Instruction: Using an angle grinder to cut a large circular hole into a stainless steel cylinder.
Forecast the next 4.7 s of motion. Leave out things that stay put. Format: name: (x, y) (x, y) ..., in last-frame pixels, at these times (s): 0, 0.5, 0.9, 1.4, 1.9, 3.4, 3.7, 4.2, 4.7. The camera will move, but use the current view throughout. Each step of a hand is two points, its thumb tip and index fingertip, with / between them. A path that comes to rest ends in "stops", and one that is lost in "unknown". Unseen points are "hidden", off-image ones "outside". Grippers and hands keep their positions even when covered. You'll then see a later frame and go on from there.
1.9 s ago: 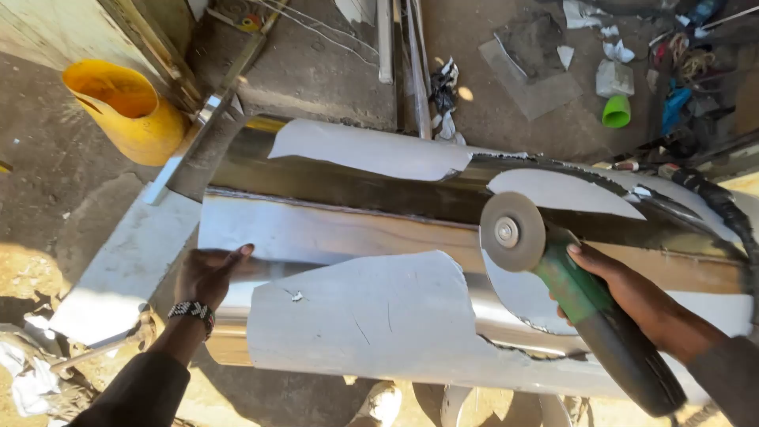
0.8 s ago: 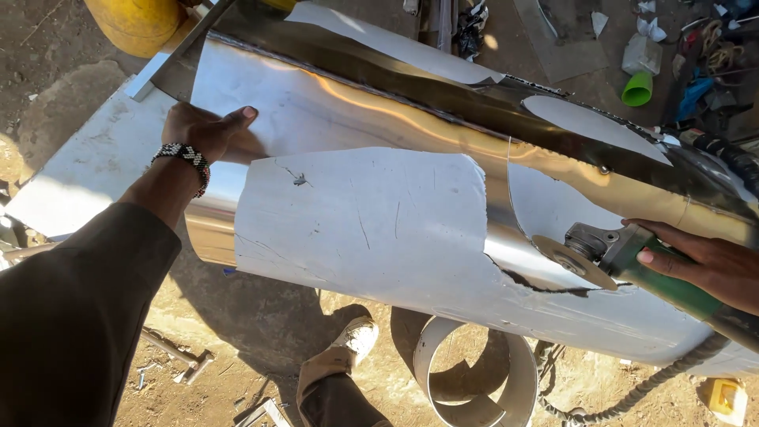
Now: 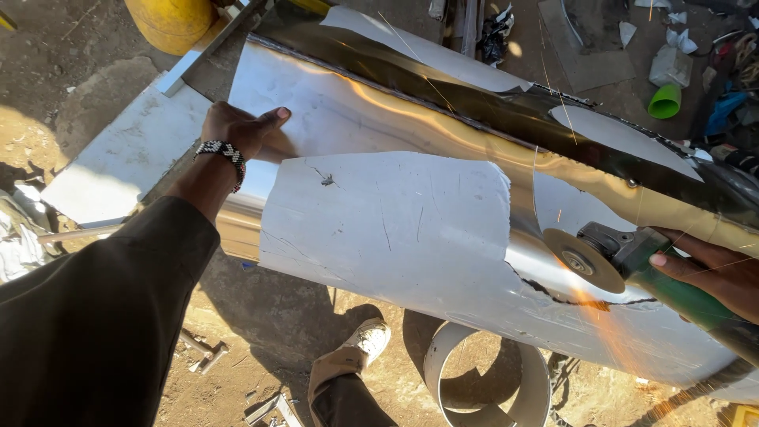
green and black angle grinder: (664, 275) (665, 273) (659, 256) (652, 238) (657, 204) (690, 288) (681, 297) (668, 281) (656, 277)
left hand: (290, 112)/(235, 125) (293, 110)/(237, 125) (291, 104)/(235, 117) (295, 98)/(277, 119) (292, 95)/(276, 117) (290, 111)/(270, 134) (292, 114)/(267, 136) (293, 112)/(238, 127) (292, 111)/(234, 125)
right hand: (653, 258)/(647, 219) (650, 239)/(645, 214) (648, 231)/(643, 199) (644, 201)/(620, 204) (659, 157)/(623, 171) (685, 278)/(669, 244) (673, 289)/(660, 248) (662, 274)/(644, 233) (647, 252)/(631, 221)

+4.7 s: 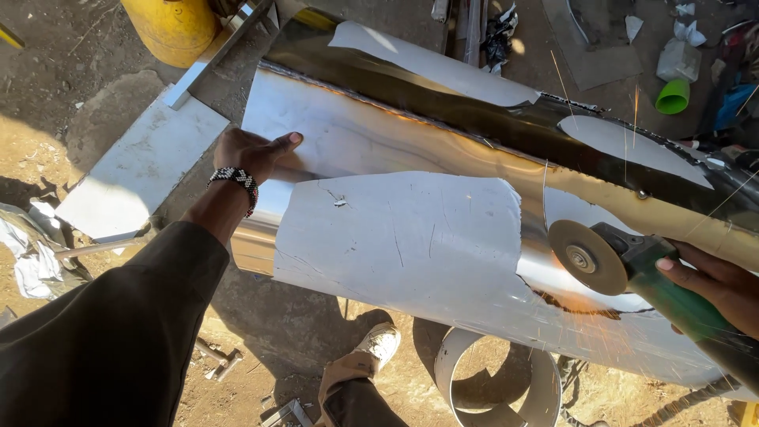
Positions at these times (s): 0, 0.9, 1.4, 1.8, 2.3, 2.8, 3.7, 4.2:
green and black angle grinder: (670, 292) (652, 261) (650, 232) (646, 218) (729, 268) outside (715, 359) (718, 363)
left hand: (303, 133)/(248, 151) (302, 130)/(266, 155) (303, 125)/(281, 146) (303, 124)/(281, 144) (307, 126)/(289, 143) (306, 127)/(285, 142) (302, 136)/(255, 161) (306, 135)/(261, 163)
right hand: (661, 267)/(644, 235) (653, 222)/(628, 220) (659, 184)/(626, 202) (663, 168)/(617, 207) outside/(687, 246) outside (709, 324)/(668, 297) (739, 343)/(674, 326)

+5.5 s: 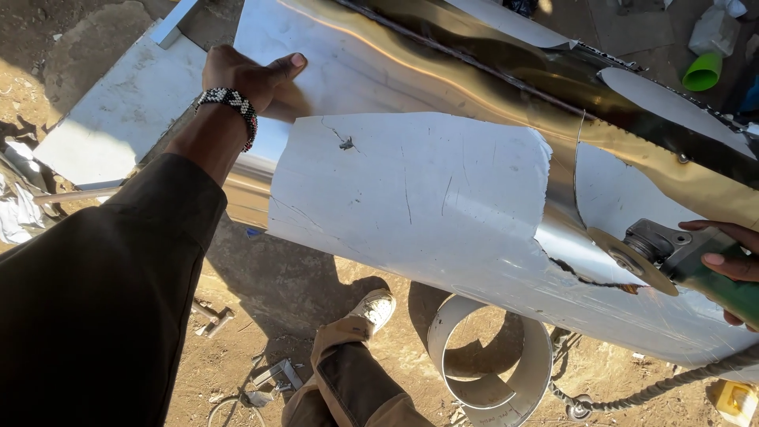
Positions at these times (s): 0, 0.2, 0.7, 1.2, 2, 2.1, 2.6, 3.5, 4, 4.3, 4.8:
green and black angle grinder: (700, 267) (697, 260) (692, 250) (697, 227) (698, 175) (701, 167) (744, 208) (714, 238) (708, 191) (694, 167) outside
left hand: (308, 61)/(247, 80) (306, 59)/(246, 80) (308, 55)/(241, 67) (307, 54)/(242, 68) (307, 48)/(271, 71) (308, 49)/(274, 74) (310, 40)/(285, 64) (306, 46)/(284, 74) (305, 47)/(283, 72) (306, 50)/(284, 73) (309, 55)/(285, 80)
right hand: (708, 244)/(690, 220) (706, 234)/(690, 211) (693, 221)/(667, 229) (689, 180)/(652, 206) (718, 112)/(656, 154) (722, 104)/(655, 146) (754, 145)/(708, 158) (697, 202)/(681, 205) (715, 135)/(663, 175) (722, 104)/(657, 149) (756, 239)/(734, 207)

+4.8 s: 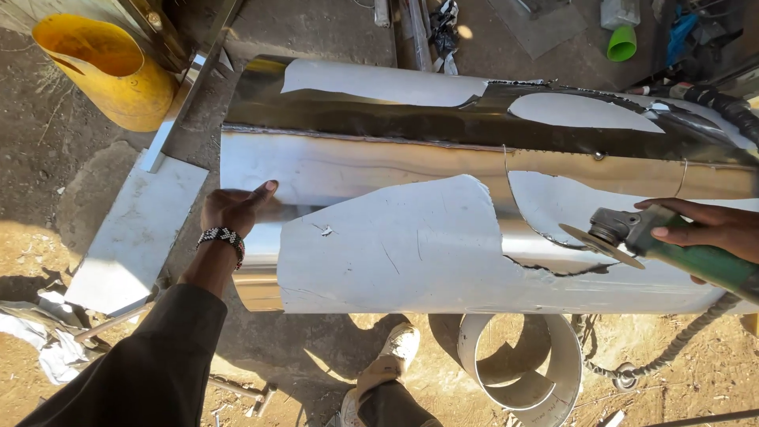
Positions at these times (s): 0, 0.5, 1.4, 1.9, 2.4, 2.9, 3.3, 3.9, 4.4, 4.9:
green and black angle grinder: (676, 246) (646, 240) (639, 178) (627, 173) (632, 165) (602, 215) (598, 188) (592, 146) (587, 144) (580, 145)
left hand: (278, 184)/(265, 204) (278, 182)/(266, 202) (244, 144)/(242, 185) (240, 51)/(226, 66) (271, 74)/(248, 99) (261, 84)/(253, 93) (262, 85)/(253, 91) (262, 90)/(253, 99) (264, 89)/(248, 107) (264, 86)/(245, 107)
right hand: (652, 232)/(635, 205) (616, 220)/(604, 199) (644, 135)/(604, 180) (634, 128)/(598, 138) (611, 130)/(586, 143) (595, 176)/(576, 189) (586, 149)/(570, 164) (592, 109)/(564, 134) (588, 102)/(556, 138) (591, 104)/(551, 144)

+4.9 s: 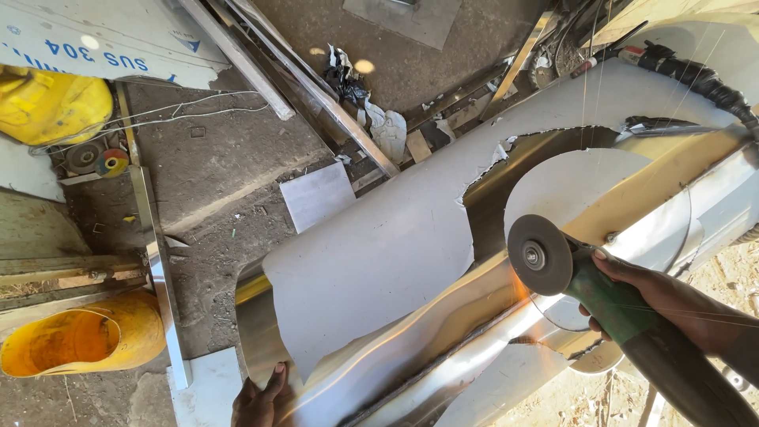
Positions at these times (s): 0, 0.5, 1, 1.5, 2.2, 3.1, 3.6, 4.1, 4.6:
green and black angle grinder: (611, 302) (608, 301) (660, 346) (643, 338) (626, 321) (607, 302) (612, 310) (662, 353) (635, 336)
left hand: (282, 362)/(273, 376) (282, 365)/(273, 367) (282, 366)/(269, 392) (284, 368)/(276, 385) (282, 364)/(269, 376) (275, 355)/(274, 358) (277, 356)/(268, 360) stops
right hand: (597, 255)/(577, 295) (593, 248)/(571, 288) (637, 310)/(615, 303) (620, 300)/(598, 298) (606, 277)/(582, 288) (598, 254)/(573, 292) (604, 262)/(579, 289) (636, 312)/(612, 307) (613, 293)/(587, 284)

